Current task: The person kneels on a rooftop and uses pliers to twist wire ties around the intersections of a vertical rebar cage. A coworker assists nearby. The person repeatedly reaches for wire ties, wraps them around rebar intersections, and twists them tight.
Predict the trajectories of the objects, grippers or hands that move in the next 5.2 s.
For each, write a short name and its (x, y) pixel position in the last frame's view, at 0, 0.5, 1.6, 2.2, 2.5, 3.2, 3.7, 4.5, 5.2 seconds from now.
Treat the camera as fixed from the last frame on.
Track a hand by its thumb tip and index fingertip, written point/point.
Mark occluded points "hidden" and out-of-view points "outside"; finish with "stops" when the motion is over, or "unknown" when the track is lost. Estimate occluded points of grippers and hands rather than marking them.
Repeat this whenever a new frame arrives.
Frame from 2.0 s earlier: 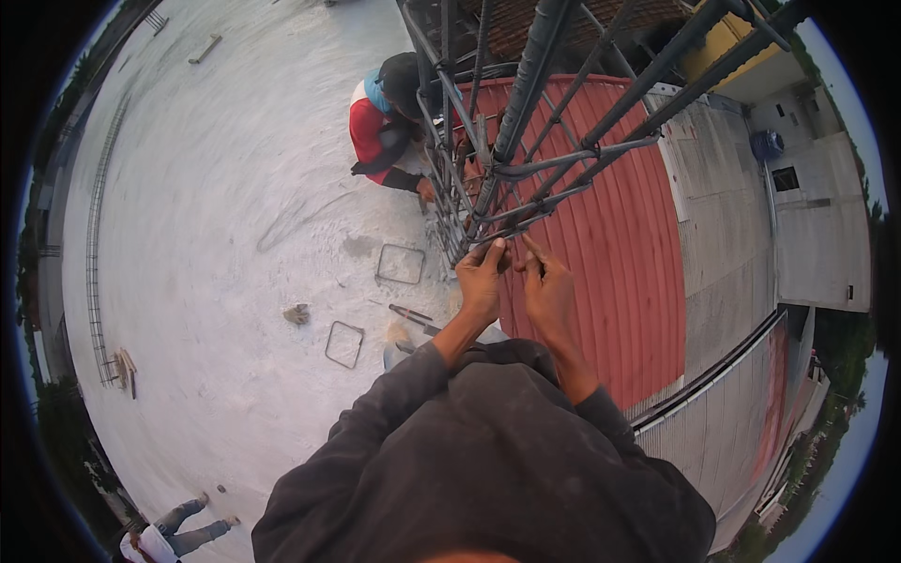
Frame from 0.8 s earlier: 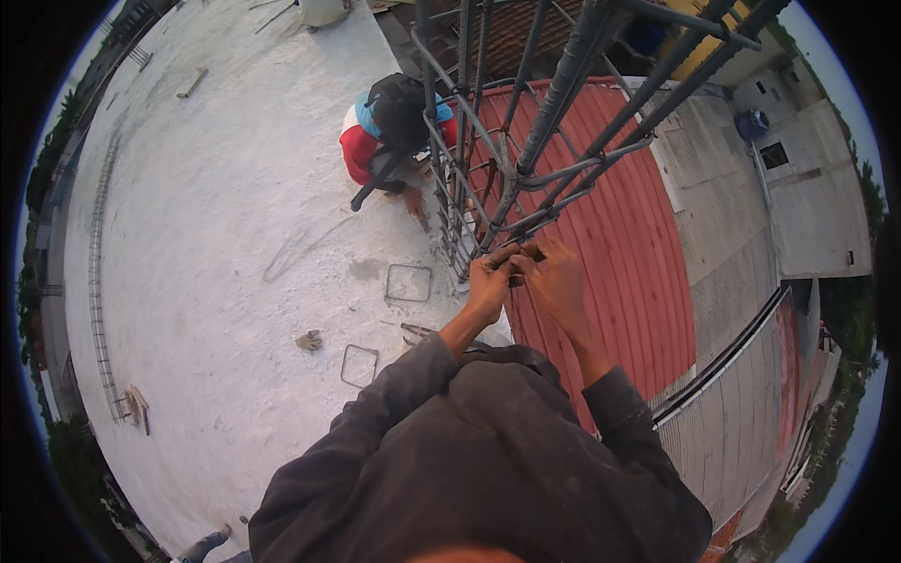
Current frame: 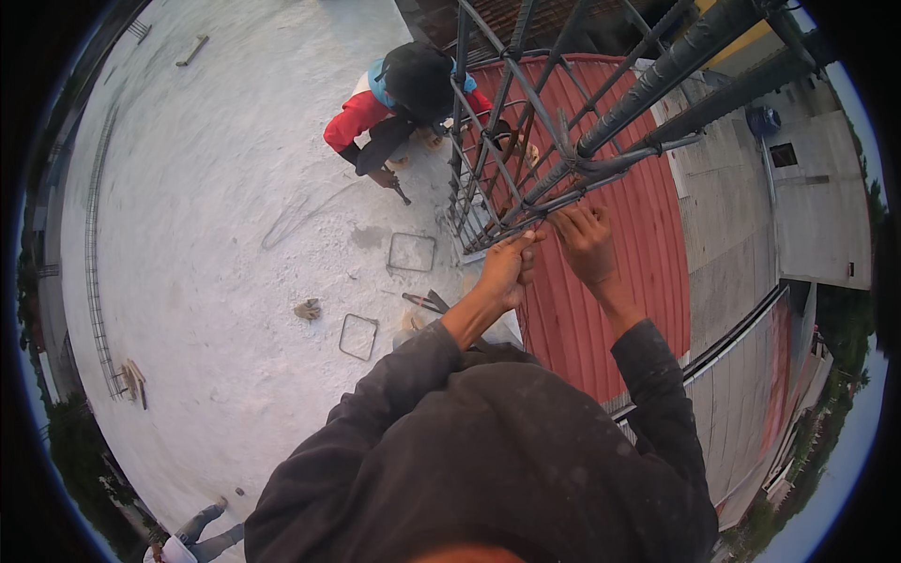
pliers with black and orange handles: (421, 301) (421, 301) (422, 302) (454, 324) (548, 293) (568, 254) (572, 272) (593, 243) (568, 268)
thin tie wire: (545, 225) (556, 230) hidden hidden (583, 221) (564, 217) (553, 226) stops
left hand: (529, 231)/(541, 234) (591, 288)/(601, 291) (407, 372)/(382, 371) (402, 324)/(398, 320) (474, 275)/(474, 272) (570, 258)/(560, 251) (574, 241)/(574, 247) (573, 213)/(584, 232) (571, 236)/(563, 257)
right hand: (557, 226)/(554, 216) (547, 222)/(551, 226) (437, 314)/(435, 300) (453, 342)/(457, 335) (536, 316)/(541, 306) (572, 280)/(569, 253) (565, 280)/(550, 296) (603, 273)/(613, 256) (554, 325)/(553, 311)

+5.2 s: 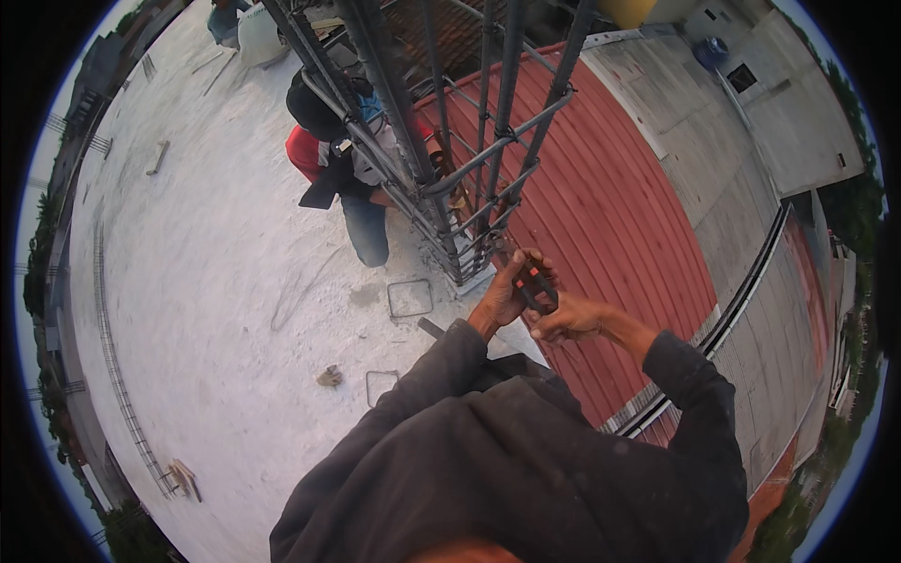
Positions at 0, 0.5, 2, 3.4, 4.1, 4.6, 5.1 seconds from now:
pliers with black and orange handles: (529, 277) (555, 258) (542, 273) (528, 280) (515, 284) (528, 277) (536, 275)
left hand: (524, 245)/(526, 267) (552, 218)/(541, 233) (547, 236)/(542, 254) (525, 251)/(543, 253) (523, 253)/(516, 269) (541, 253)/(534, 263) (545, 245)/(542, 254)
right hand: (535, 335)/(533, 321) (565, 275)/(576, 252) (547, 298)/(555, 284) (536, 296)/(525, 319) (536, 299)/(517, 320) (525, 303)/(526, 305) (538, 293)/(539, 308)

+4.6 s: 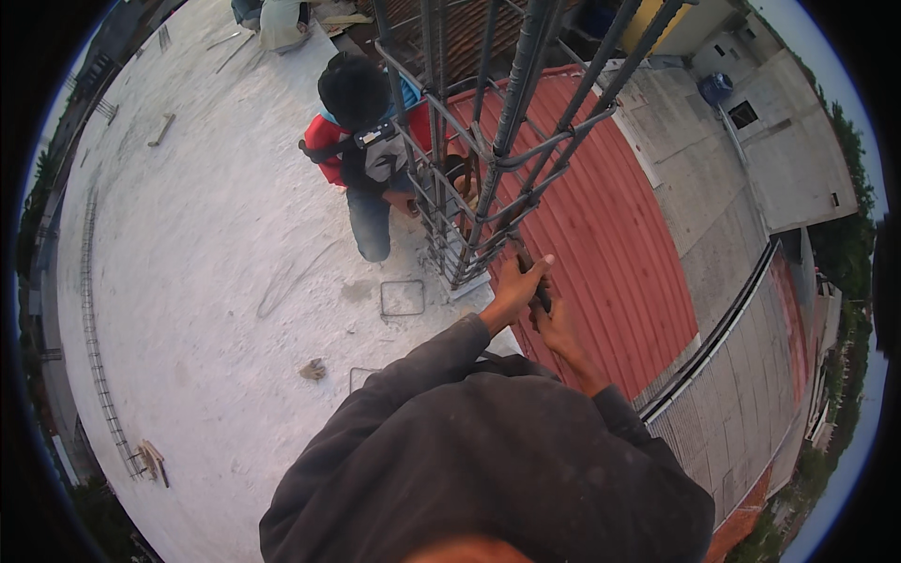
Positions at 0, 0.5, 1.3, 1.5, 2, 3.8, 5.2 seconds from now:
pliers with black and orange handles: (535, 279) (538, 275) (548, 268) (544, 272) (536, 297) (503, 321) (418, 328)
thin tie wire: (512, 236) (514, 231) (512, 234) (513, 234) (515, 237) (385, 303) (397, 285)
left hand: (550, 257)/(541, 266) (557, 248)/(551, 258) (561, 233)/(546, 251) (557, 242)/(545, 256) (541, 242)/(537, 261) (367, 290)/(376, 291) (397, 282)/(403, 278)
right hand: (530, 304)/(529, 306) (546, 294)/(545, 308) (555, 300)/(572, 275) (544, 306)/(550, 289) (523, 322)/(520, 315) (517, 351)/(523, 330) (439, 326)/(434, 325)

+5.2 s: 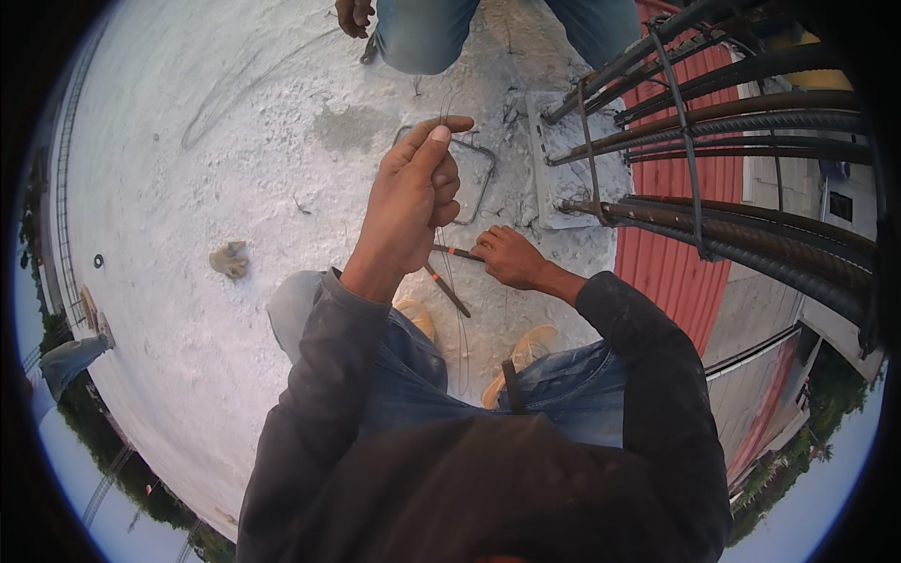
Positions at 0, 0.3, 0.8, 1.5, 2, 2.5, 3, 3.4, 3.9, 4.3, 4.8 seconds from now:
pliers with black and orange handles: (448, 265) (473, 272) stops
thin tie wire: (443, 141) (456, 128) (498, 159) (603, 207) (445, 195) (648, 352) (713, 350) (861, 400) hidden hidden hidden
left hand: (447, 130)/(471, 125) (448, 121)/(467, 118) (507, 155)/(510, 156) (626, 214)/(620, 178) (461, 171)/(481, 184) (662, 274)/(649, 316) (747, 338)/(720, 336) (832, 422)/(860, 355) unknown
right hand: (488, 264)/(480, 256) (524, 259)/(515, 256) (513, 247)/(511, 243) (540, 288)/(541, 274) (651, 370)/(645, 367) (644, 368)/(655, 359) (697, 367)/(708, 356) (831, 430)/(848, 420) unknown

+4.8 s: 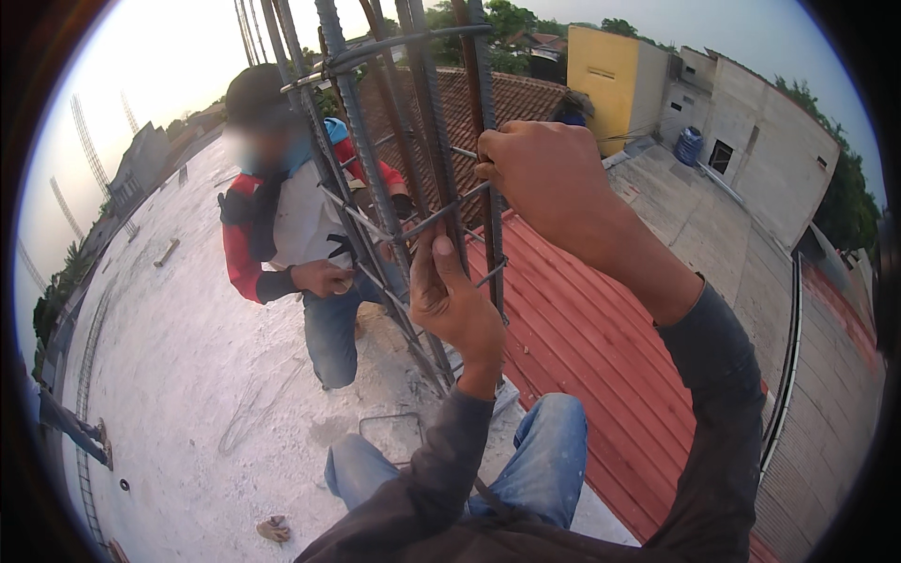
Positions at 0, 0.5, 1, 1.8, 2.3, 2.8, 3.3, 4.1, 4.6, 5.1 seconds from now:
pliers with black and orange handles: (424, 470) (424, 470) (424, 470) (424, 470) (424, 470) (424, 470) (417, 479) (420, 495) (505, 396) (565, 314)
thin tie wire: (476, 176) (471, 242) (473, 283) (461, 232) (483, 245) (528, 178) hidden hidden (536, 202) (516, 246)
left hand: (444, 240)/(432, 219) (468, 259)/(451, 231) (465, 257)/(444, 238) (442, 265)/(447, 239) (480, 259)/(475, 217) (346, 340)/(343, 326) (383, 474)/(376, 450) (350, 476)/(345, 477) (538, 347)/(550, 405) (575, 267)/(586, 330)
right hand: (491, 170)/(498, 163) (496, 283)/(486, 247) (493, 317)/(486, 292) (493, 191)/(475, 181) (488, 211)/(485, 196) (509, 196)/(503, 213) (446, 501)/(425, 470) (439, 505)/(448, 517) (518, 446)/(526, 442) (584, 343)/(565, 303)

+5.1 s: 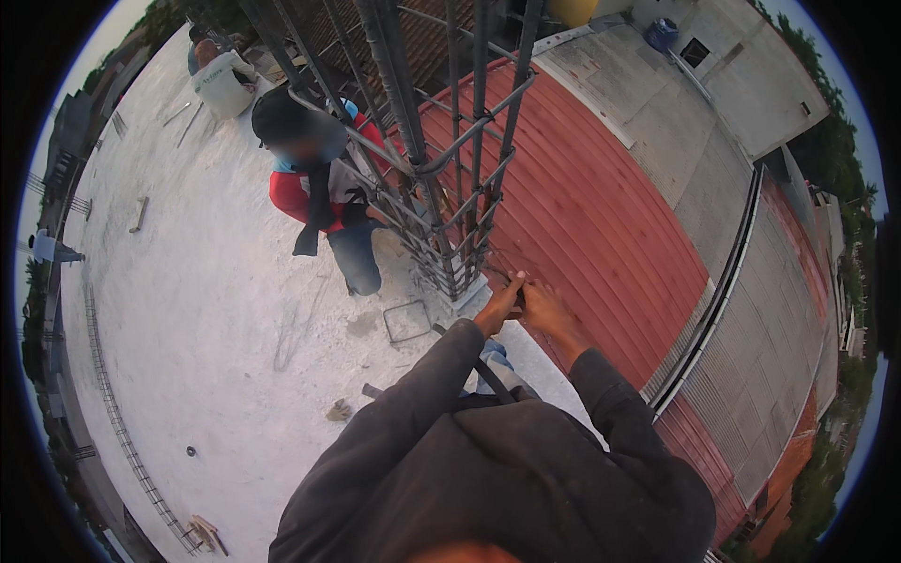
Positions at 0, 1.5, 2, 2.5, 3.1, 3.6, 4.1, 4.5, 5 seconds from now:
pliers with black and orange handles: (515, 291) (513, 270) (517, 258) (514, 260) (507, 290) (515, 285) (505, 296) (515, 290) (501, 301)
left hand: (521, 271)/(526, 285) (493, 252)/(503, 263) (497, 249)/(501, 256) (495, 250)/(497, 256) (493, 258)/(500, 275) (501, 253)/(501, 269) (487, 264)/(498, 281) (494, 257)/(499, 275) (493, 265)/(495, 284)
right hand: (523, 300)/(516, 278) (521, 310)/(533, 284) (531, 293)/(534, 255) (524, 268)/(526, 260) (504, 318)/(502, 319) (512, 310)/(521, 291) (502, 329)/(501, 327) (510, 320)/(524, 295) (498, 329)/(495, 329)

